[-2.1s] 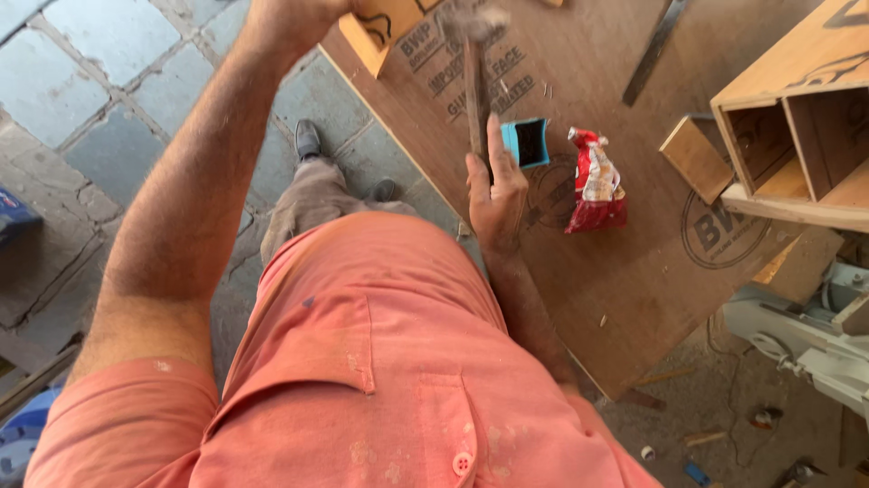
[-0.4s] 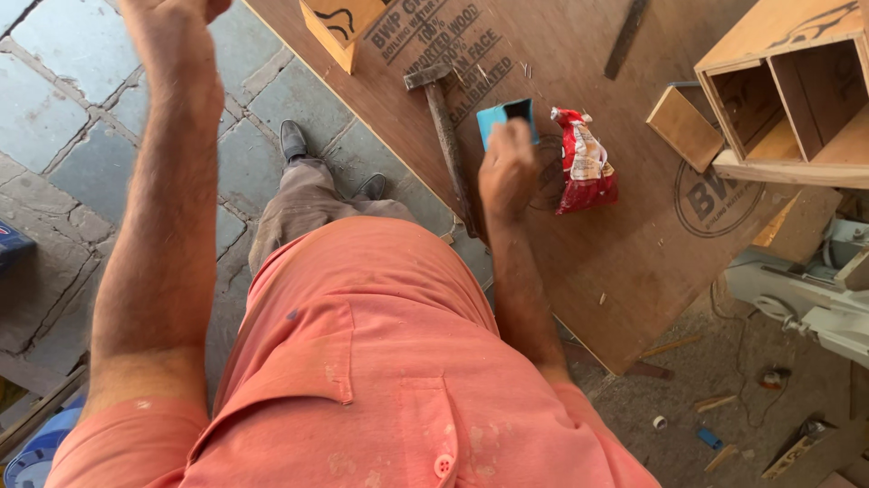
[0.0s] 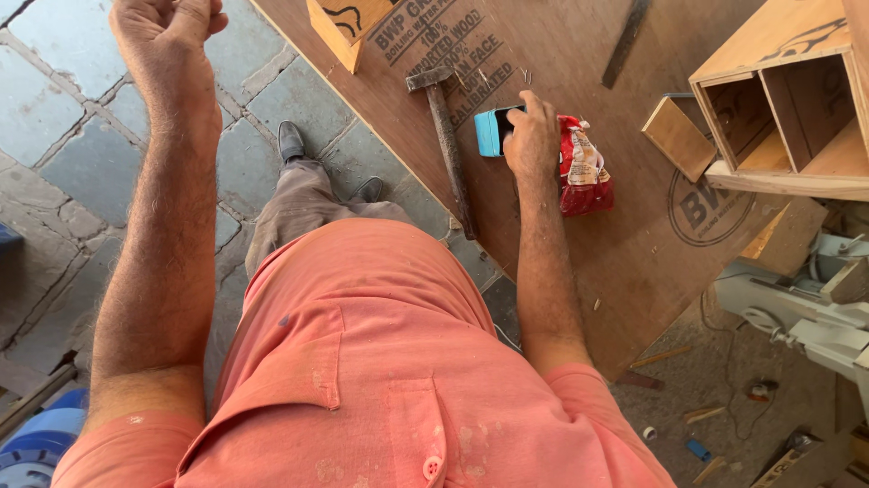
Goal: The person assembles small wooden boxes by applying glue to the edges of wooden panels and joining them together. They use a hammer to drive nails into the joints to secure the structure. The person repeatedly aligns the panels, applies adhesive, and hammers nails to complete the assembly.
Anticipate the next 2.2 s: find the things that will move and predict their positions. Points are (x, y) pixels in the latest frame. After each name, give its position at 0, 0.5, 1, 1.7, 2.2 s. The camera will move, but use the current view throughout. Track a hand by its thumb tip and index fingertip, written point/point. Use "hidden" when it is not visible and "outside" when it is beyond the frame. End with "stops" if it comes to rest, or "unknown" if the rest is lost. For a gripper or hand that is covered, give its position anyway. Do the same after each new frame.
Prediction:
left hand: outside outside/(214, 3) outside outside (274, 8)/(277, 5)
right hand: (515, 131)/(512, 116) (514, 120)/(520, 117) (510, 114)/(506, 102) (514, 112)/(515, 112) (516, 104)/(514, 98)

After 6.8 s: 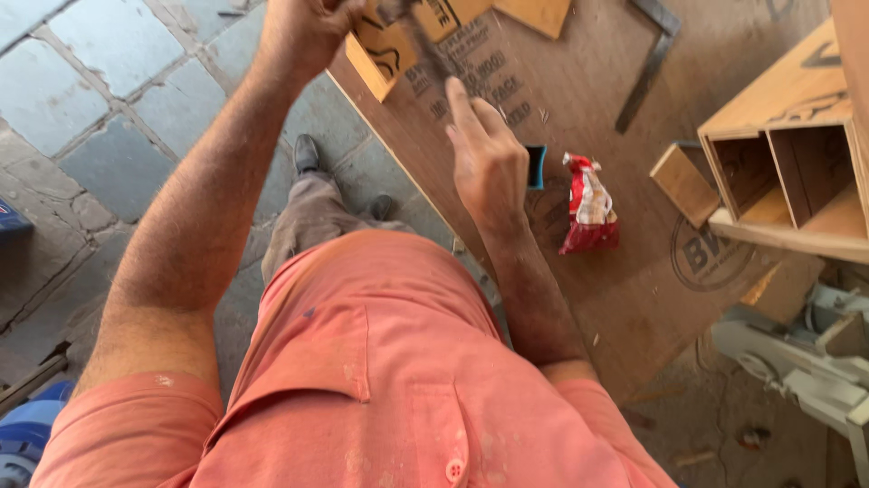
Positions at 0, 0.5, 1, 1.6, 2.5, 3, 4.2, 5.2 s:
hammer with wooden handle: (440, 65) (440, 61) (440, 66) (461, 177) (551, 172) stops
angled plywood frame: (401, 38) (399, 36) (397, 34) outside outside outside (498, 122) (540, 115)
long flat plywood strip: (535, 15) (535, 15) (535, 15) (535, 15) (535, 15) (535, 15) hidden outside
right hand: (445, 123)/(455, 76) (449, 124)/(456, 81) (458, 129)/(467, 81) (461, 188)/(471, 162) outside outside (510, 100)/(506, 92) (500, 166)/(495, 157)

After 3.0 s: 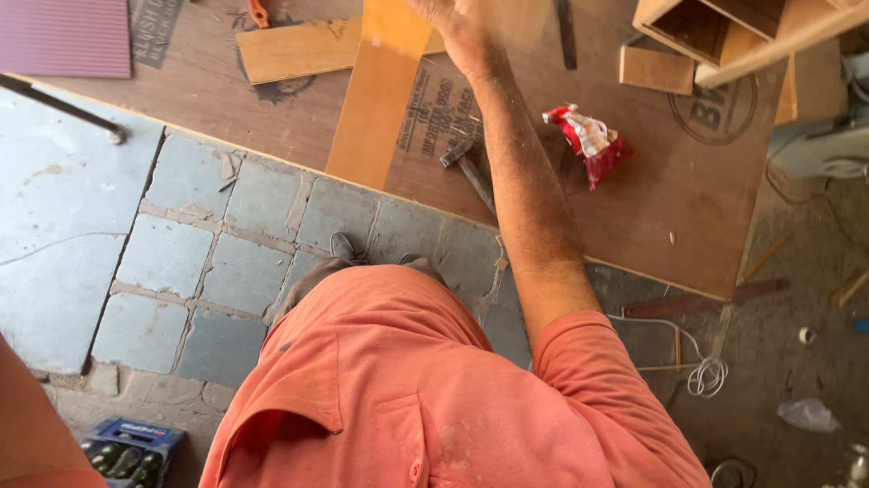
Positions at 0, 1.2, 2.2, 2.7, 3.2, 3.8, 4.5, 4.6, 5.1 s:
red and white glue pouch: (592, 142) (592, 142) (592, 142) (592, 142) (592, 142) (592, 142) (584, 158) (584, 161) (655, 200)
angled plywood frame: (383, 75) (431, 168) (478, 142) (425, 95) (413, 70) (411, 97) stops
long flat plywood strip: (326, 47) hidden (360, 81) (262, 114) (252, 140) (286, 129) stops
right hand: (417, 7)/outside (444, 145)/(441, 141) (470, 196)/(465, 192) (424, 143)/(420, 141) (421, 109)/(423, 110) (436, 132)/(442, 133) (574, 155)/(585, 125) (578, 156)/(583, 132) (673, 183)/(713, 168)

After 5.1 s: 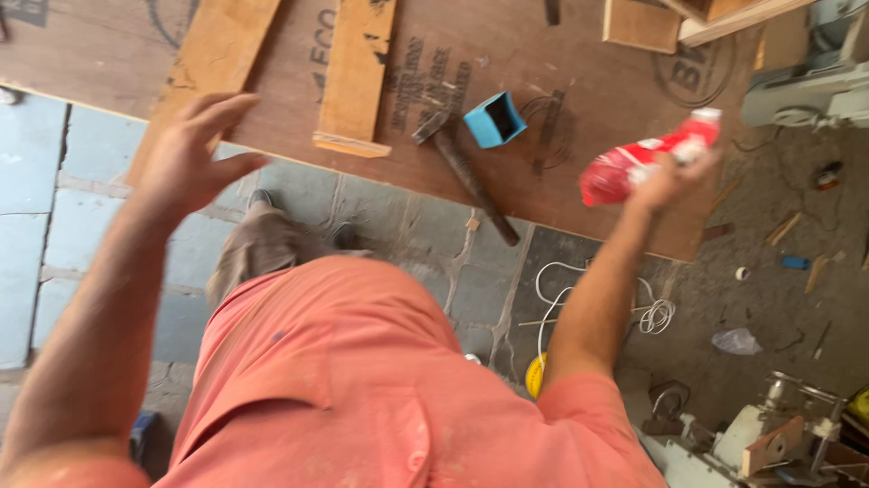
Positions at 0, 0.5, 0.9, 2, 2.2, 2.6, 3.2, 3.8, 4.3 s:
red and white glue pouch: (645, 163) (458, 279) (361, 261) (327, 237) (320, 237) (355, 230) (348, 217) (369, 226) (473, 198)
angled plywood frame: (358, 57) (323, 115) (313, 129) (307, 132) (305, 133) (298, 136) (298, 135) (291, 133) (309, 90)
left hand: (261, 164)/(249, 100) (313, 194)/(314, 171) (307, 191)/(304, 175) (318, 189)/(315, 171) (317, 188)/(316, 169) (316, 187)/(313, 172) (318, 186)/(316, 169) (316, 187)/(314, 170) (276, 94)/(284, 54)
right hand: (667, 149)/(710, 129) (468, 251)/(506, 224) (354, 216)/(366, 197) (301, 192)/(305, 182) (294, 192)/(296, 181) (338, 201)/(337, 188) (307, 191)/(307, 190) (356, 195)/(358, 192) (483, 133)/(494, 112)

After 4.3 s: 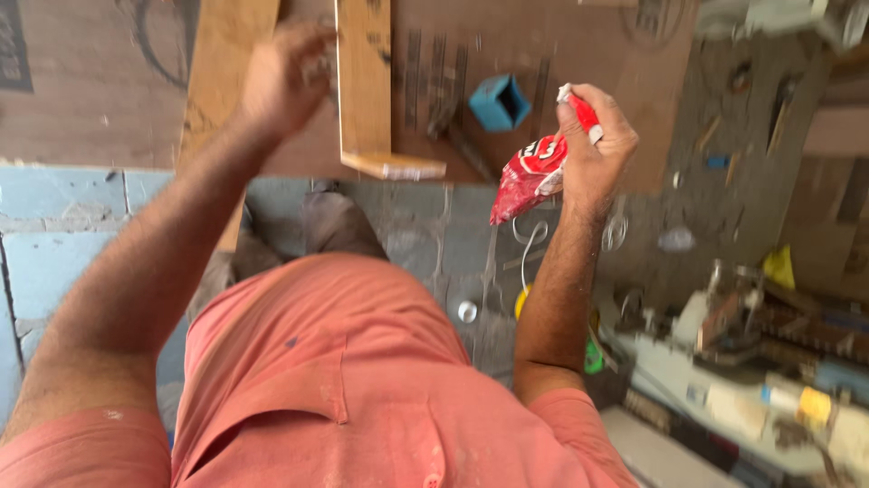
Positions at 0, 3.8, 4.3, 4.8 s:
red and white glue pouch: (539, 163) hidden outside (557, 11)
angled plywood frame: (365, 70) hidden hidden (403, 69)

